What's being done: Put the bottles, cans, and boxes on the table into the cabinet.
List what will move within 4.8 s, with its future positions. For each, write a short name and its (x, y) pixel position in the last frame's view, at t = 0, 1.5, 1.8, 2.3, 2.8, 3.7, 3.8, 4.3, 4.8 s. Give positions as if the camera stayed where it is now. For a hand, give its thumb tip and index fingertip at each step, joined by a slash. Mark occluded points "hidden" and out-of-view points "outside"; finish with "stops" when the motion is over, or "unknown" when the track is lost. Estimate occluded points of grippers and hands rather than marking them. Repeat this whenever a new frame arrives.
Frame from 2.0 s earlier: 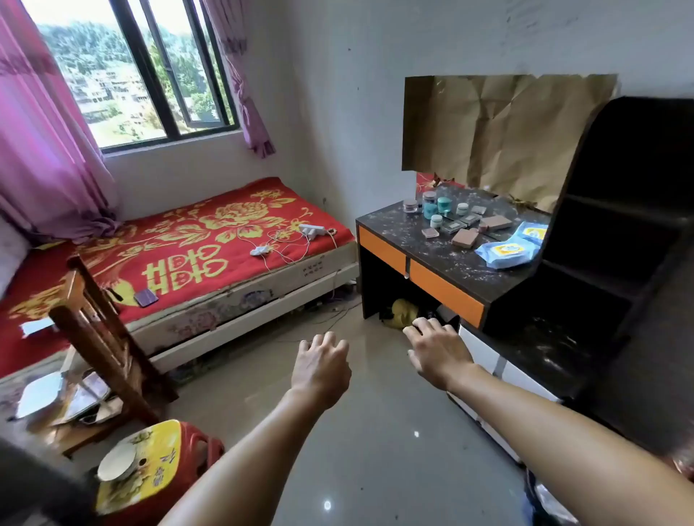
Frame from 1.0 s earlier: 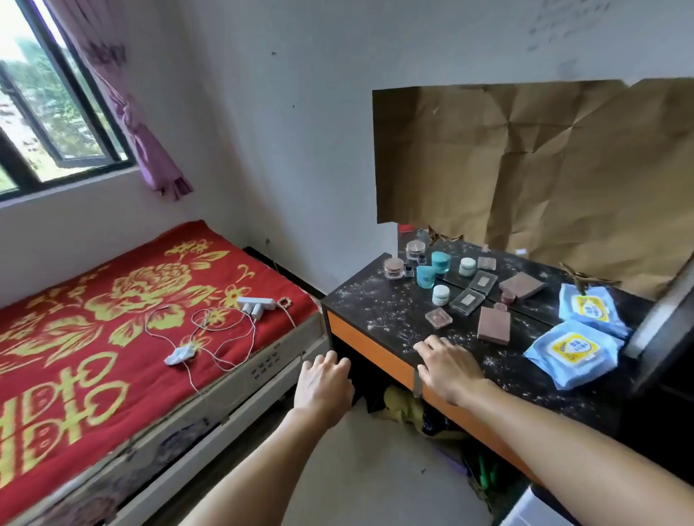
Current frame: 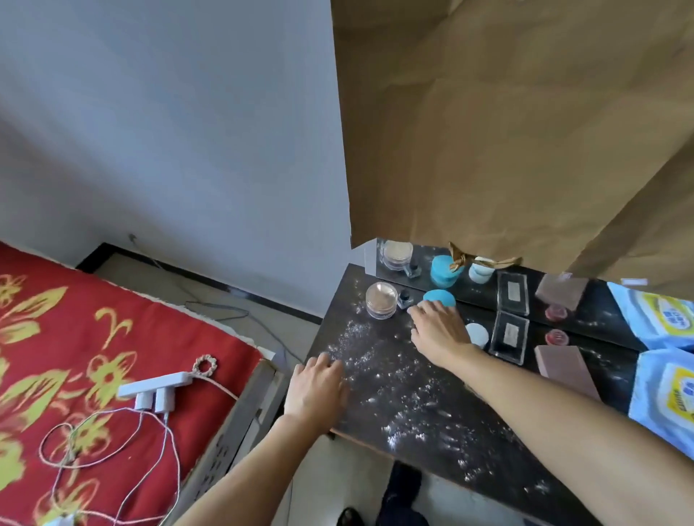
clear round powder jar: (381, 299) (402, 325) (461, 361) outside outside outside outside outside outside
small dark square bottle: (404, 299) (460, 365) (533, 435) outside outside outside outside outside outside
left hand: (346, 376)/(341, 369) (396, 339)/(416, 308) (455, 378)/(486, 344) outside outside outside outside outside outside
right hand: (414, 325)/(411, 311) (451, 369)/(460, 353) (520, 446)/(536, 431) outside outside outside outside outside outside

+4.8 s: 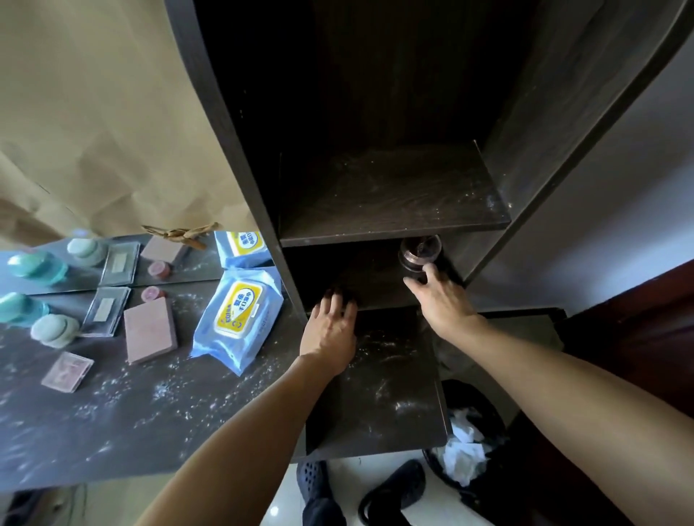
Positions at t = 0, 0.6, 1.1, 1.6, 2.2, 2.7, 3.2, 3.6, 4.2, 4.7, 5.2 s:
teal jar: (18, 309) (18, 309) (18, 309) (18, 309) (18, 309) (30, 306) (33, 345) (83, 388) (273, 389) (378, 278) (389, 258)
small white jar: (54, 330) (54, 330) (54, 330) (54, 330) (51, 331) (53, 337) (70, 384) (141, 467) outside (422, 422) (442, 337)
left hand: (350, 332)/(349, 299) (278, 361)/(275, 357) (31, 497)/(38, 493) outside outside (7, 326)/(30, 284) (13, 359)/(41, 327) (68, 408)/(96, 369) (261, 408)/(292, 370) (376, 296)/(389, 259) (386, 265)/(379, 255)
right hand: (434, 296)/(410, 274) (348, 350)/(346, 337) (154, 405)/(154, 400) (35, 376)/(35, 364) (41, 339)/(37, 313) (34, 354)/(50, 321) (45, 408)/(69, 369) (112, 494)/(155, 440) outside/(349, 498) (397, 433)/(437, 397) (435, 361)/(443, 319)

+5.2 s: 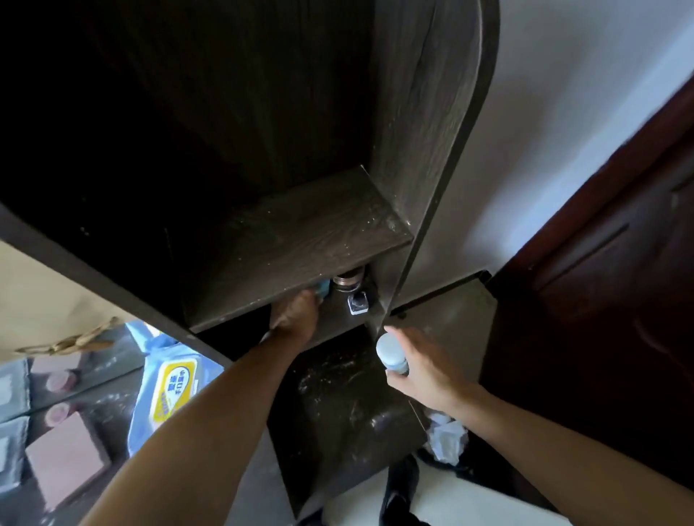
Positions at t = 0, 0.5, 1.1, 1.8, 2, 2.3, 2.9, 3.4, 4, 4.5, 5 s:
small white jar: (391, 351) (324, 319) (316, 320) (320, 313) stops
small square blush compact: outside outside outside outside outside outside outside outside outside outside (315, 363)
clear rectangular case with label: (7, 453) (7, 453) (7, 453) (7, 453) (7, 453) (7, 453) (7, 469) (9, 480) (3, 520) (210, 486) (409, 427)
left hand: (320, 297)/(311, 288) (289, 372)/(282, 350) (262, 421)/(257, 414) outside outside outside outside outside outside outside/(54, 510) (309, 408)/(300, 337)
right hand: (393, 377)/(388, 333) (332, 337)/(314, 299) (322, 341)/(308, 314) outside outside outside outside (4, 500)/outside outside outside/(217, 474) (400, 475)/(417, 402)

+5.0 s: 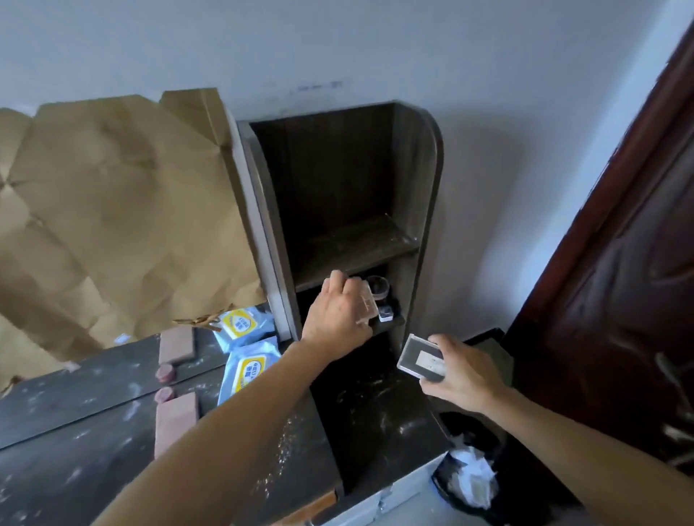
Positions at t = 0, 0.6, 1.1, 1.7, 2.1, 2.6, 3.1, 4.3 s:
small square blush compact: (365, 303) (383, 225) stops
clear rectangular case with label: (424, 359) (448, 305) (410, 267) (334, 238) (336, 233) stops
pink rectangular box: (176, 423) (176, 423) (176, 423) (176, 423) (176, 423) (176, 423) (177, 420) (234, 418)
left hand: (363, 326)/(358, 286) (382, 234)/(380, 222) (343, 242)/(346, 232) (328, 308)/(322, 277) (328, 337)/(325, 321) (191, 462)/(191, 455) outside (162, 405)/(174, 393)
right hand: (420, 382)/(428, 343) (443, 316)/(454, 285) (409, 281)/(414, 245) (338, 243)/(325, 221) (337, 251)/(333, 238) (259, 379)/(257, 367) (169, 444)/(178, 418) (191, 438)/(218, 385)

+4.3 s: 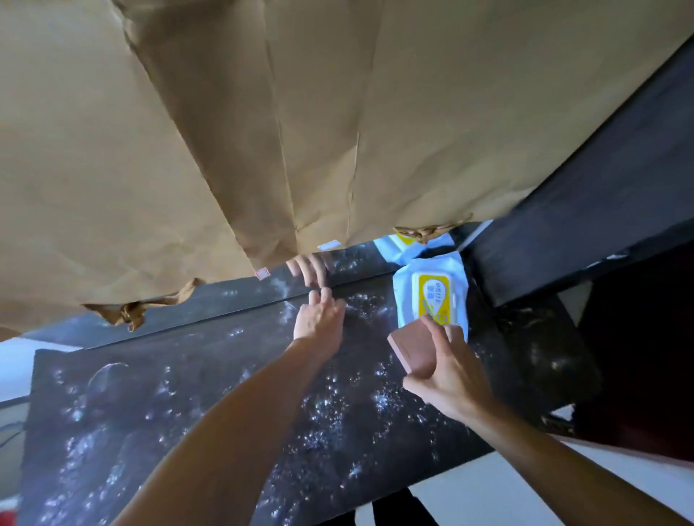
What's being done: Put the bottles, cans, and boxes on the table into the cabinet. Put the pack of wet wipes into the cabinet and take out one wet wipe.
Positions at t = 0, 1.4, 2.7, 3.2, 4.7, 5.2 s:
pink rectangular box: (415, 347) outside outside (690, 192) outside outside
blue pack of wet wipes: (433, 297) (433, 297) (433, 297) (433, 297) (432, 306) (432, 319)
left hand: (329, 319)/(336, 306) outside (679, 247)/(666, 224) (679, 233)/(659, 213) (414, 353)/(405, 360) (401, 350)/(408, 356)
right hand: (408, 382)/(422, 318) outside outside outside (455, 282)/(464, 257) (458, 281)/(472, 285)

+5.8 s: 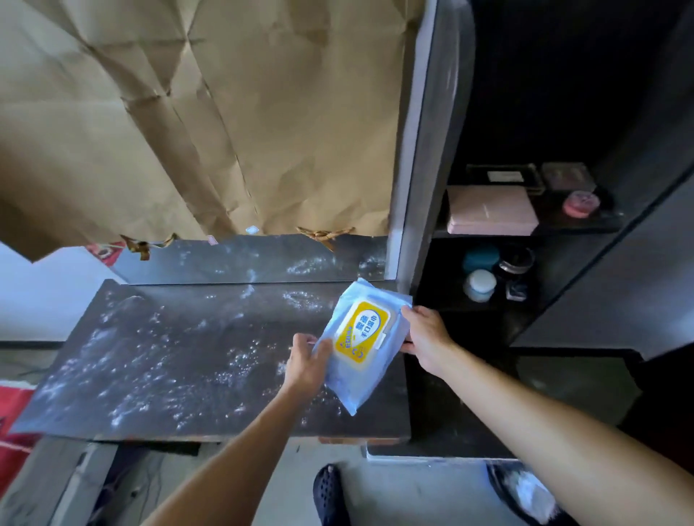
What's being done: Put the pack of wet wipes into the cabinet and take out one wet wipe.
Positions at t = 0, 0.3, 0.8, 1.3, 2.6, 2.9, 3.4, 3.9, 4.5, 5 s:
blue pack of wet wipes: (362, 335) (429, 326) (552, 219) (536, 166) (539, 179) (537, 181) (533, 185) (528, 185) stops
left hand: (329, 338)/(319, 345) (386, 329)/(384, 335) (506, 193)/(504, 193) (510, 178)/(501, 162) (516, 175)/(503, 173) (539, 166)/(507, 165) (507, 167)/(497, 176) stops
right hand: (402, 307)/(394, 313) (483, 304)/(484, 318) (648, 196)/(660, 168) (612, 165)/(605, 153) (565, 125)/(584, 135) (557, 130)/(556, 129) (541, 171)/(535, 174) (540, 170)/(538, 175) (539, 171)/(536, 178) (546, 158)/(543, 171)

